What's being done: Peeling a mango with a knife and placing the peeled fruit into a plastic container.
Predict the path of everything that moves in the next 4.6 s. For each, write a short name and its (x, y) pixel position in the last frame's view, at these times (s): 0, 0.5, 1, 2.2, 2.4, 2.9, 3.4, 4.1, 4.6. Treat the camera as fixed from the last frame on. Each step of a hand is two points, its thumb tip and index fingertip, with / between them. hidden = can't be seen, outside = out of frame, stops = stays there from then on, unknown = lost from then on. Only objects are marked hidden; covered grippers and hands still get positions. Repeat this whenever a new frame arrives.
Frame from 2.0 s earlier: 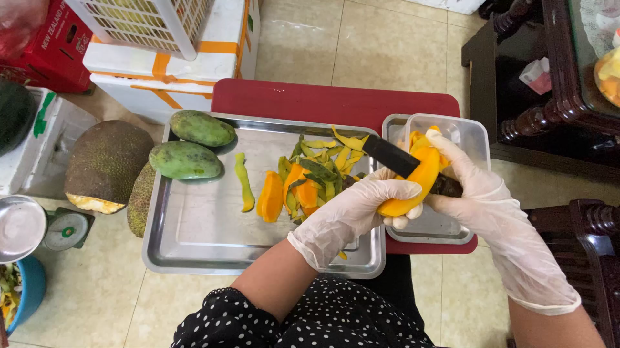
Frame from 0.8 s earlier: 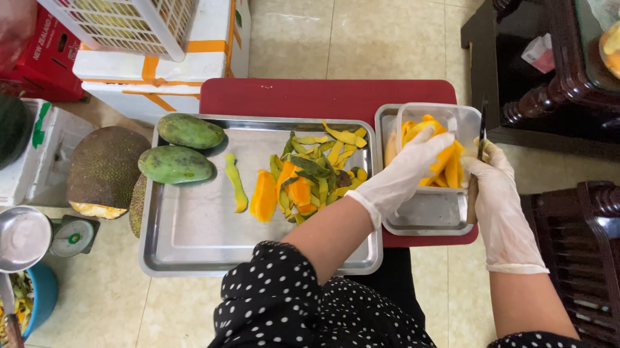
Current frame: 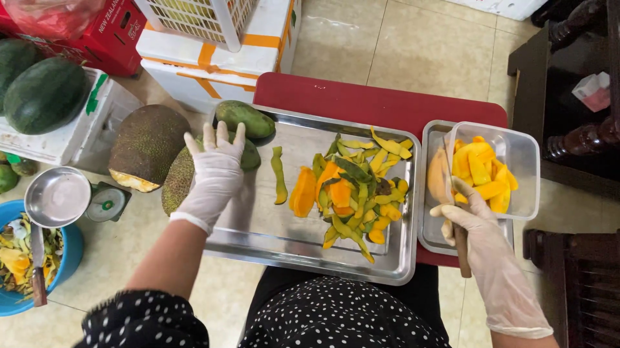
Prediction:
black-bladed knife: (455, 213) (446, 228) (427, 210) (389, 187) (389, 171) (390, 167) (401, 190) (421, 194) (391, 193)
large green mango: (237, 157) (240, 153) (310, 151) (377, 158) (382, 161) (394, 162) (376, 162) (367, 159) (363, 158)
left hand: (230, 162)/(241, 128) (230, 144)/(250, 123) (305, 138)/(294, 127) (341, 138)/(358, 138) (347, 144)/(361, 144) (348, 133)/(374, 139) (357, 131)/(367, 142) (354, 134)/(368, 140) (348, 128)/(363, 140)
right hand: (444, 208)/(451, 180) (433, 226)/(448, 191) (430, 213)/(429, 186) (387, 207)/(413, 163) (387, 192)/(410, 149) (398, 197)/(421, 153) (405, 213)/(433, 170) (416, 190)/(414, 159) (399, 217)/(411, 170)

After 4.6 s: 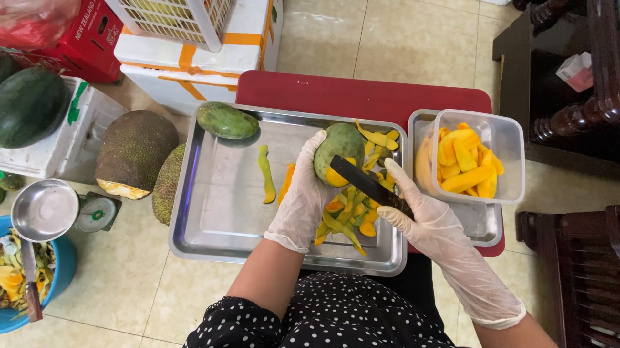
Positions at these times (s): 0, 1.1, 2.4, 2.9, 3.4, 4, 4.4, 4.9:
black-bladed knife: (373, 189) (356, 160) (374, 178) (372, 179) (370, 199) (406, 221) (356, 217) (346, 197)
large green mango: (340, 155) (346, 178) (331, 191) (328, 201) (337, 232) (315, 192) (321, 180) (326, 178)
left hand: (326, 125)/(345, 136) (341, 151)/(346, 149) (329, 170)/(339, 164) (320, 183)/(345, 169) (335, 216)/(364, 203) (307, 170)/(321, 168) (302, 158)/(329, 168) (306, 154)/(331, 161)
right hand: (382, 212)/(392, 164) (358, 178)/(363, 143) (376, 192)/(375, 154) (368, 192)/(362, 160) (368, 192)/(353, 172) (402, 214)/(396, 190) (364, 239)/(370, 192) (352, 213)/(359, 168)

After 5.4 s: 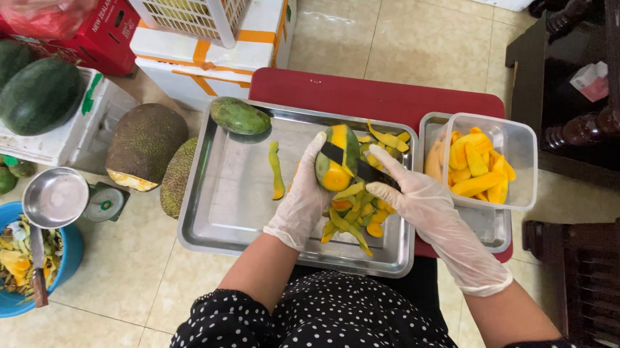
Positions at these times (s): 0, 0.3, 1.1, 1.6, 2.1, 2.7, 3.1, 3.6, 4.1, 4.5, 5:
black-bladed knife: (366, 171) (364, 142) (372, 127) (391, 154) (389, 151) (408, 163) (428, 133) (369, 172) (368, 165) (357, 148) (370, 149)
large green mango: (337, 159) (351, 159) (356, 161) (353, 159) (353, 160) (318, 140) (327, 131) (338, 125) (344, 133) (353, 145) (349, 144)
left hand: (332, 123)/(350, 133) (347, 123)/(358, 127) (355, 136)/(364, 127) (349, 135)/(359, 136) (343, 133)/(360, 143) (306, 111)/(319, 118) (322, 108)/(317, 97) (323, 102)/(350, 114) (331, 107)/(355, 121) (338, 120)/(356, 129) (344, 118)/(353, 116)
right hand: (369, 182)/(373, 146) (370, 158)/(373, 124) (374, 136)/(369, 119) (385, 134)/(373, 119) (386, 135)/(376, 127) (411, 181)/(408, 139) (427, 150)/(431, 125) (377, 194)/(384, 146) (377, 187)/(388, 139) (367, 167)/(372, 123) (376, 166)/(381, 126)

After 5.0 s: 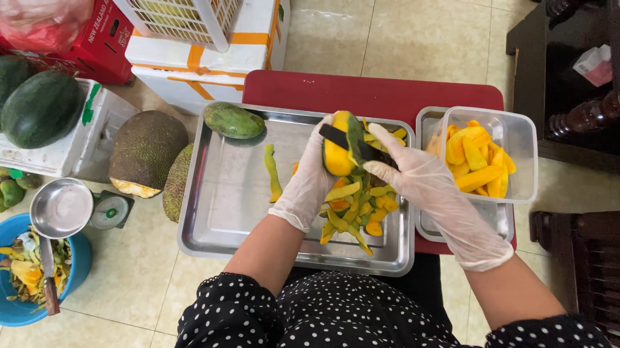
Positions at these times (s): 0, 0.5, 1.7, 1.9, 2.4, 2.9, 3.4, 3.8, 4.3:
black-bladed knife: (362, 149) (366, 145) (366, 147) (365, 148) (385, 150) (382, 202) (365, 191) (351, 190) (342, 168)
large green mango: (342, 144) (342, 148) (338, 155) (339, 155) (354, 167) (325, 162) (317, 154) (320, 154) (335, 154)
left hand: (335, 119)/(345, 115) (337, 125)/(339, 108) (337, 127)/(346, 129) (332, 128)/(344, 129) (349, 145)/(361, 135) (312, 141)/(328, 138) (297, 134)/(323, 141) (303, 133)/(331, 144) (323, 132)/(339, 142)
right hand: (369, 166)/(373, 124) (372, 161)/(372, 131) (368, 159)/(371, 131) (371, 162)/(374, 133) (383, 136)/(375, 129) (380, 200)/(383, 196) (370, 202)/(372, 193) (360, 211)/(364, 164) (350, 188)/(357, 136)

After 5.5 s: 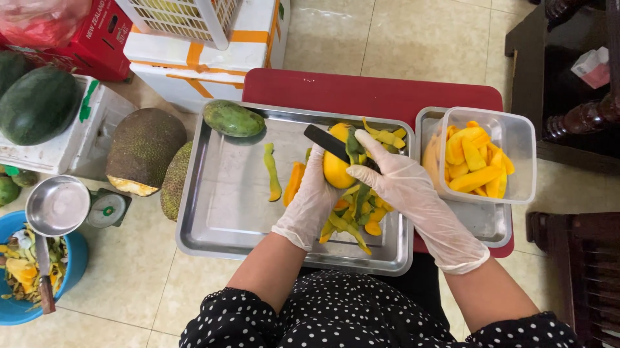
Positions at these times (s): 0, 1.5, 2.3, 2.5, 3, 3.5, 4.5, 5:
black-bladed knife: (344, 152) (369, 142) (388, 211) (398, 201) (370, 186) (370, 145) (366, 200) (356, 199)
large green mango: (341, 156) (346, 168) (341, 189) (335, 185) (333, 178) (343, 192) (330, 168) (331, 166)
left hand: (329, 127)/(341, 137) (336, 152)/(341, 133) (328, 175)/(342, 159) (320, 177)/(334, 157) (323, 170)/(331, 150) (340, 186)/(350, 162) (313, 145)/(332, 148) (316, 145)/(334, 155)
right hand: (354, 168)/(363, 131) (378, 159)/(380, 138) (375, 189)/(365, 188) (393, 188)/(383, 180) (370, 201)/(373, 164) (373, 164)/(378, 137) (361, 215)/(363, 170) (361, 217)/(366, 170)

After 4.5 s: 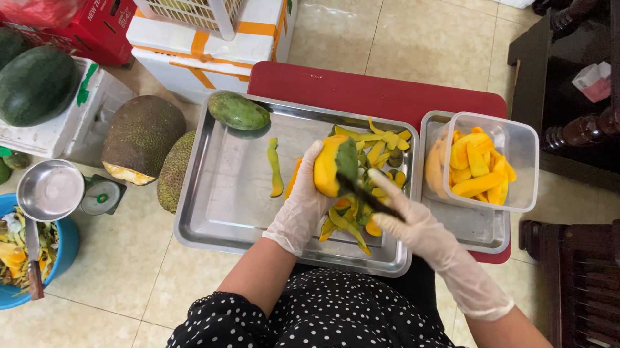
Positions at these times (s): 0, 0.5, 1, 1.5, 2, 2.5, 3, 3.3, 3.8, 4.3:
black-bladed knife: (371, 200) (361, 198) (350, 178) (367, 190) (355, 165) (364, 167) (362, 146) (378, 173) (379, 196) (384, 205)
large green mango: (335, 166) (336, 165) (339, 168) (334, 164) (343, 168) (338, 165) (345, 174) (347, 183) (338, 197) (340, 198)
left hand: (320, 142)/(338, 147) (323, 142)/(340, 153) (332, 137)/(340, 145) (325, 137)/(335, 146) (340, 140)/(338, 146) (330, 140)/(337, 144) (336, 155)/(346, 149) (339, 163)/(352, 156) (329, 174)/(346, 173) (330, 175)/(355, 175)
right hand: (366, 215)/(369, 170) (365, 217)/(372, 170) (355, 195)/(360, 154) (365, 205)/(370, 164) (357, 174)/(364, 144) (363, 175)/(369, 145) (360, 158)/(361, 134) (369, 152)/(364, 157) (364, 159)/(359, 168) (371, 166)/(357, 175)

